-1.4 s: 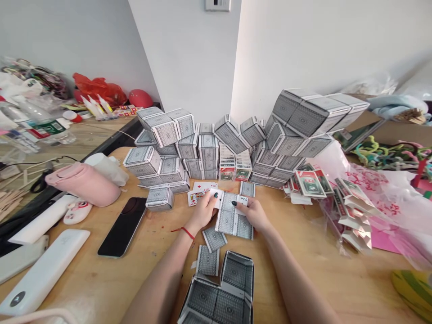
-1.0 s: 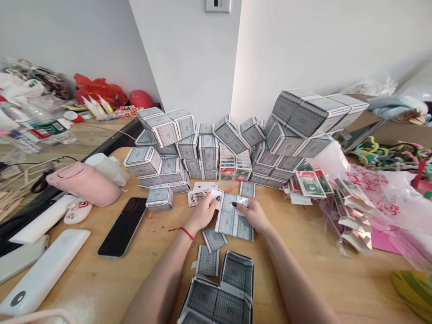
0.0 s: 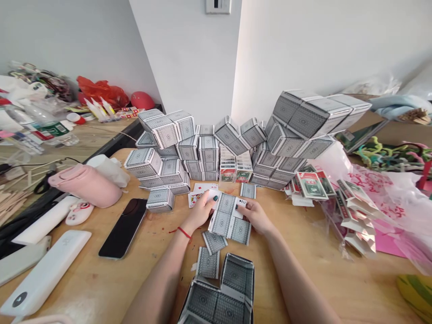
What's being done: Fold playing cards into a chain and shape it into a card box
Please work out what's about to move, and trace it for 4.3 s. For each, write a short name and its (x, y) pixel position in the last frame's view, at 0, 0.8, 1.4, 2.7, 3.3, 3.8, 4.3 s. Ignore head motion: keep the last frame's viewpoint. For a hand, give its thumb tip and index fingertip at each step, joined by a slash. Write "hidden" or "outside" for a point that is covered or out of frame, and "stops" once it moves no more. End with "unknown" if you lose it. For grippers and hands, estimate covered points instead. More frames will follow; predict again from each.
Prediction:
right hand: (236, 207)/(233, 206) (235, 209)/(232, 210) (236, 209)/(234, 209) (237, 203)/(238, 205) (234, 203)/(240, 211) stops

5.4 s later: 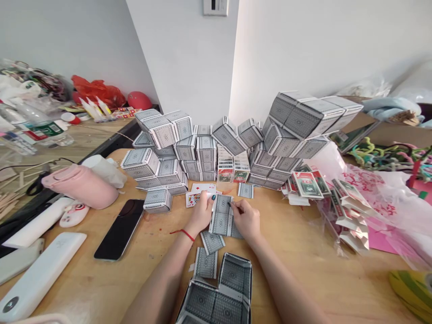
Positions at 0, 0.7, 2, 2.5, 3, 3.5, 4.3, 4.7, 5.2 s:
chain of folded playing cards: (225, 219) (227, 220) (226, 222) (226, 221) (227, 223) stops
ace of clubs card: (212, 200) (212, 201) (212, 202) (212, 200) (211, 203) (217, 209) (221, 207) stops
left hand: (213, 198)/(210, 202) (213, 198)/(212, 202) (214, 198)/(214, 202) (220, 203)/(216, 195) (216, 199)/(220, 197) (218, 208)/(226, 204) (222, 200)/(217, 211) (222, 206)/(218, 210) (223, 208)/(213, 214)

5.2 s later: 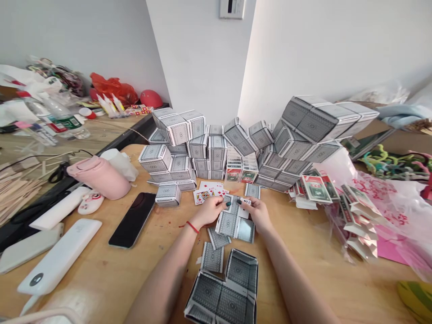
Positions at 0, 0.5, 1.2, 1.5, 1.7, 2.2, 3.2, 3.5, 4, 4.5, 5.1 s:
chain of folded playing cards: (234, 222) (235, 223) (230, 201) (237, 194) (238, 193) (241, 191) (231, 200) (221, 192) (214, 192) (218, 192) (217, 194)
red face card: (203, 196) (203, 196) (203, 196) (211, 193) (214, 193) (221, 193) (236, 200) (241, 203) (245, 197) (241, 198) (240, 201)
left hand: (230, 205)/(220, 211) (230, 205)/(222, 212) (216, 191)/(217, 193) (211, 200)/(216, 185) (213, 202)/(219, 187) (219, 199)/(220, 192) (226, 205)/(229, 190) (219, 193)/(218, 188) (212, 191)/(209, 187) (215, 192)/(212, 187) (216, 192)/(211, 182)
right hand: (241, 203)/(242, 204) (237, 207)/(238, 208) (242, 202)/(239, 201) (246, 199)/(246, 196) (246, 198)/(246, 194) (249, 197)/(247, 192) (242, 201)/(241, 198) (245, 198)/(240, 197) (251, 199)/(250, 192) (243, 200)/(242, 189) (243, 204)/(238, 191)

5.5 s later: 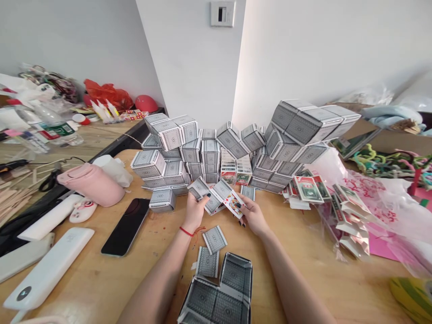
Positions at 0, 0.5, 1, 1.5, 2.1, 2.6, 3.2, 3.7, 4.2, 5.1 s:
chain of folded playing cards: (211, 197) (212, 197) (210, 198) (205, 199) (206, 199) (210, 202) (206, 200) (206, 200) (217, 204) (218, 198)
red face card: (234, 204) (235, 205) (232, 207) (225, 210) (226, 209) (228, 211) (227, 210) (224, 208) (234, 212) (230, 203)
left hand: (211, 196)/(206, 188) (212, 198)/(207, 190) (209, 200)/(209, 191) (203, 201)/(205, 191) (205, 203)/(204, 199) (209, 207)/(207, 204) (204, 203)/(206, 194) (204, 202)/(206, 194) (223, 210)/(223, 195) (221, 202)/(222, 196)
right hand: (238, 206)/(233, 195) (237, 205)/(234, 197) (234, 207)/(232, 207) (227, 211)/(227, 213) (228, 212)/(228, 212) (228, 210)/(229, 213) (231, 219)/(226, 210) (232, 211)/(227, 205) (238, 200)/(234, 207) (244, 207)/(233, 200)

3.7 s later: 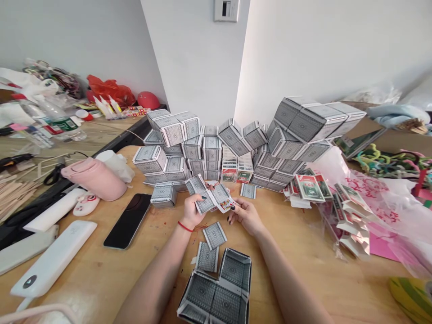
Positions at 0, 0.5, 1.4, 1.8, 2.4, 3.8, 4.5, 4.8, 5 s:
chain of folded playing cards: (207, 196) (218, 201) (219, 195) (222, 194) stops
red face card: (225, 204) (235, 209) (231, 200) (232, 198) (232, 198) hidden hidden hidden hidden
left hand: (204, 198)/(207, 191) (223, 206)/(223, 192) (222, 199)/(223, 193) (220, 199)/(225, 196) (222, 198)/(225, 194) (227, 205)/(229, 200) (223, 202)/(225, 200) stops
right hand: (232, 208)/(227, 202) (238, 197)/(235, 204) (244, 204)/(234, 197) (248, 204)/(236, 196) (250, 199)/(240, 196) (238, 199)/(240, 198) (236, 201)/(242, 204) stops

